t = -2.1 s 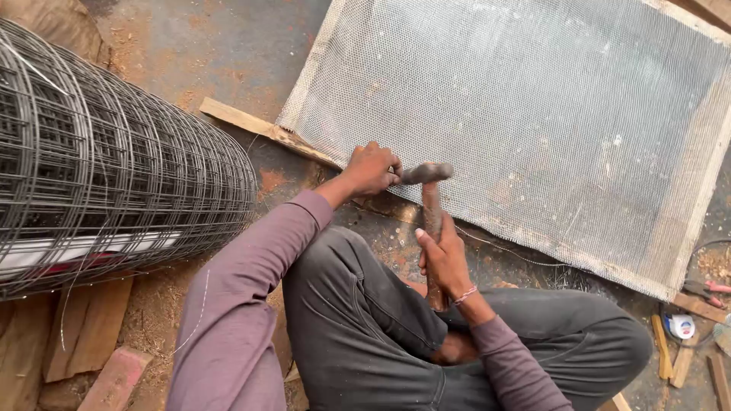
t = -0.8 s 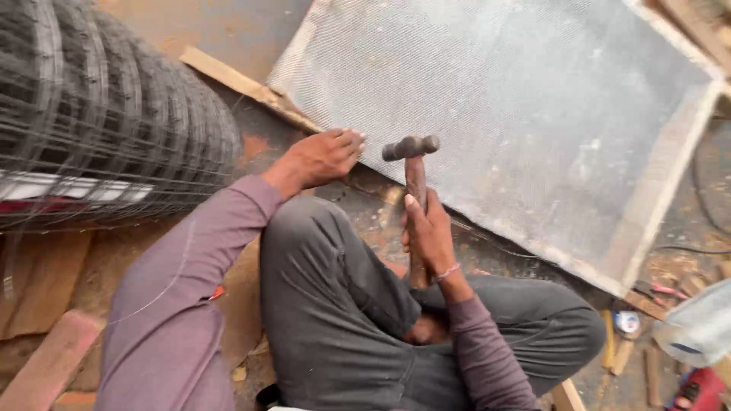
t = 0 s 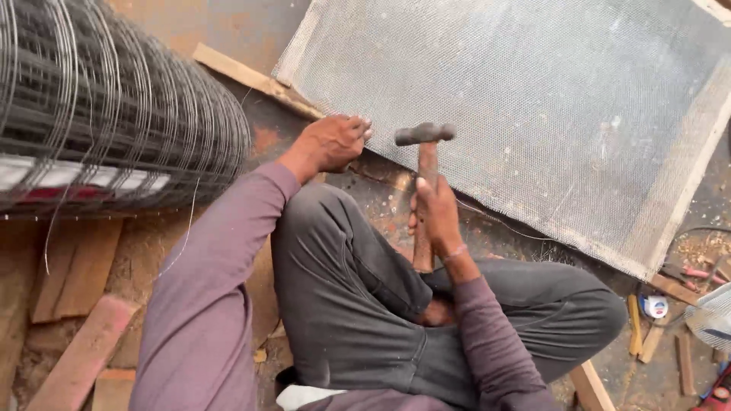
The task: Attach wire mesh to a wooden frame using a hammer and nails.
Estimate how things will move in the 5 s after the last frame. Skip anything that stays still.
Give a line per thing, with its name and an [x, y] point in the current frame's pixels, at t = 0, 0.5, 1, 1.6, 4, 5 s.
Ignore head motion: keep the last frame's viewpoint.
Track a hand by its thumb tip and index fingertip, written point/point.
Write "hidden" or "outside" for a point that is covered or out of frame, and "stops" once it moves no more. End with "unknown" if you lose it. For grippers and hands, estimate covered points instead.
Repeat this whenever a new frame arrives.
ball-peen hammer with wooden handle: [427, 179] [442, 180] [420, 175] [417, 174] [414, 252] [414, 252]
wooden frame covered with wire mesh: [514, 97] [514, 97] [514, 97] [514, 97] [556, 123] [547, 123]
left hand: [358, 146]/[363, 133] [356, 148]/[367, 129] [351, 150]/[368, 131] [345, 149]/[367, 131] [314, 108]/[295, 132] [333, 119]/[307, 136]

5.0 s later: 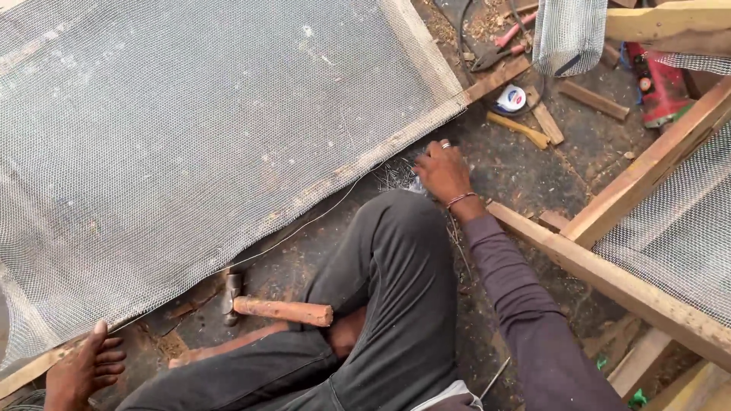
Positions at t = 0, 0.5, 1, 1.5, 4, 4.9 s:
wooden frame covered with wire mesh: [194, 126] [193, 128] [197, 129] [190, 132] [124, 176] [116, 185]
small clear plastic bag of nails: [420, 183] [446, 163] [424, 178] [424, 176] [357, 158] [357, 158]
left hand: [102, 322]/[117, 343] [104, 331]/[114, 347] [109, 329]/[117, 342] [108, 329]/[116, 343] [76, 294]/[93, 320] [96, 314]/[117, 323]
right hand: [415, 168]/[417, 162] [406, 172]/[413, 164] [423, 161]/[426, 156] [430, 162]/[427, 150] unknown

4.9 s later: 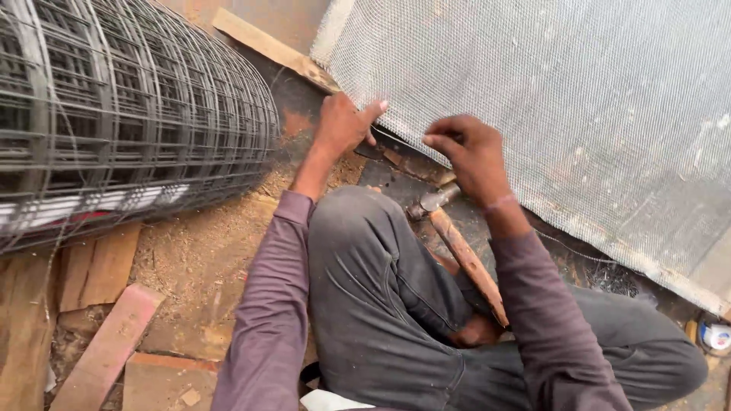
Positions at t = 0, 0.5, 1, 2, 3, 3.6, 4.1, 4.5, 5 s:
wooden frame covered with wire mesh: [571, 91] [564, 82] [562, 81] [577, 81] [622, 78] [642, 61] [657, 70] [652, 85] [644, 84]
left hand: [386, 103]/[371, 121] [385, 106]/[370, 125] [386, 105]/[371, 126] [390, 107]/[373, 131] [397, 105]/[408, 92] [396, 108]/[396, 100] [395, 107]/[397, 103] [402, 112]/[394, 104] [400, 118]/[391, 111]
right hand: [429, 138]/[431, 131] [402, 102]/[405, 100] [400, 102]/[404, 100] [400, 109]/[404, 108] [407, 116]/[406, 107] [411, 137]/[406, 102] [404, 145]/[412, 104] [411, 144]/[411, 130] [409, 146]/[408, 143]

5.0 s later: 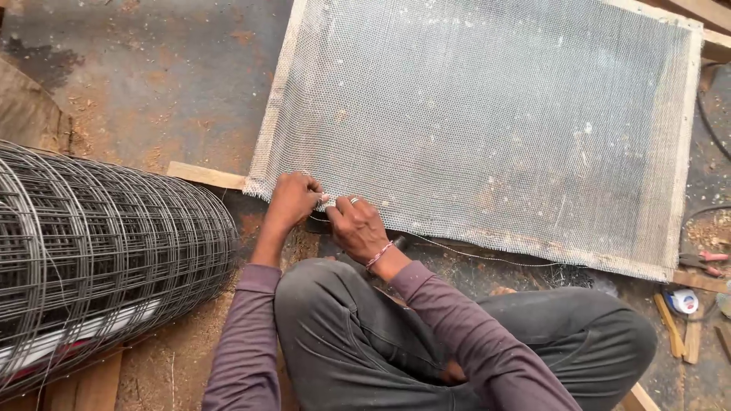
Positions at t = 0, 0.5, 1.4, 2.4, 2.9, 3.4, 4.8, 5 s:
ball-peen hammer with wooden handle: [384, 267] [389, 269] [353, 211] [344, 211] [347, 208] [340, 205] [322, 217] [336, 222]
wooden frame covered with wire mesh: [482, 120] [448, 131] stops
left hand: [327, 195]/[319, 192] [322, 194]/[314, 189] [321, 193]/[315, 189] [315, 193]/[312, 185] [298, 191]/[284, 150] [293, 193]/[276, 146] stops
right hand: [338, 217]/[336, 214] [393, 295]/[405, 266] [361, 236]/[367, 220] [356, 233]/[366, 223] [357, 225]/[365, 211] [352, 226]/[359, 215] [346, 240]/[349, 215] [355, 246]/[360, 224]

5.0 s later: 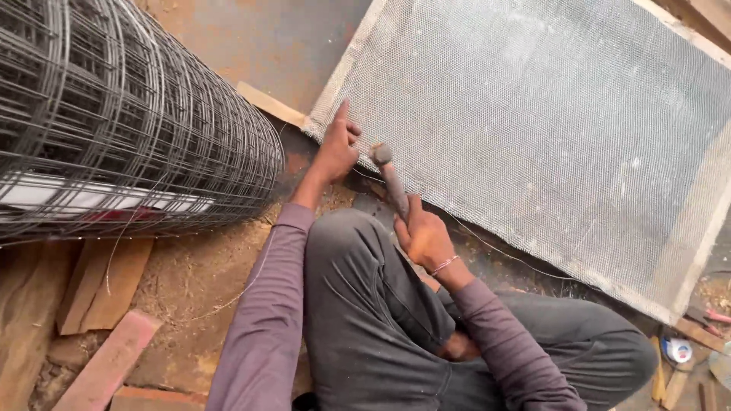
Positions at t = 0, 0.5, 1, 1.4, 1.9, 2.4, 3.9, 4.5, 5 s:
ball-peen hammer with wooden handle: [395, 188] [408, 253] [409, 262] [407, 262] [408, 262] [410, 263] [411, 266] [455, 262] [394, 164]
small metal nail: hidden hidden hidden [402, 216] hidden hidden hidden hidden [341, 136]
left hand: [352, 150]/[341, 101] [496, 392]/[505, 353] outside [396, 211]/[419, 202] [358, 125]/[361, 118] [345, 129]/[348, 122] [336, 136]/[353, 105] [339, 139]/[337, 122] [340, 140]/[333, 126]
right hand: [398, 219]/[408, 200] [415, 289]/[420, 268] [416, 286]/[423, 264] [412, 283]/[418, 262] [411, 281]/[417, 258] [410, 281]/[420, 258] [409, 280]/[418, 259] [454, 296]/[437, 268] [387, 189]/[393, 190]

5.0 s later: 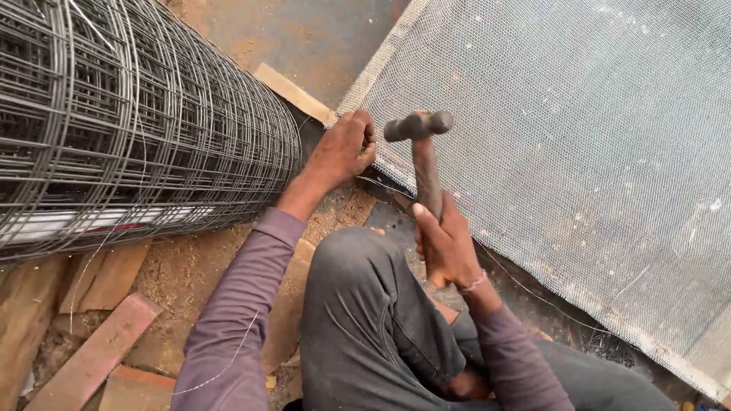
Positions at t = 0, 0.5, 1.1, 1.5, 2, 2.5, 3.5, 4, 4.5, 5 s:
ball-peen hammer with wooden handle: [427, 180] [420, 179] [453, 171] [434, 180] [442, 190] [417, 184] [404, 183] [414, 174] [433, 278] [457, 338]
wooden frame covered with wire mesh: [577, 143] [577, 143] [577, 143] [577, 143] [577, 143] [577, 143] [577, 143] [577, 143] [646, 218] [653, 199]
small metal nail: [375, 142] [376, 142] hidden hidden hidden [357, 136] [351, 143] hidden hidden hidden
left hand: [373, 146]/[367, 130] [373, 147]/[367, 131] [357, 140]/[353, 116] [362, 140]/[352, 120] [355, 142]/[351, 121] [354, 141]/[349, 122] [349, 143]/[346, 125] [346, 142]/[344, 125] [358, 128]/[332, 97] [352, 135]/[331, 122]
right hand: [417, 208]/[423, 208] [412, 205]/[422, 206] [434, 200]/[438, 202] [420, 209]/[429, 209] [418, 217]/[427, 213] [413, 208]/[415, 208] [406, 210]/[428, 198] [406, 211]/[427, 197] [448, 318]/[455, 294] [456, 376]/[473, 353]

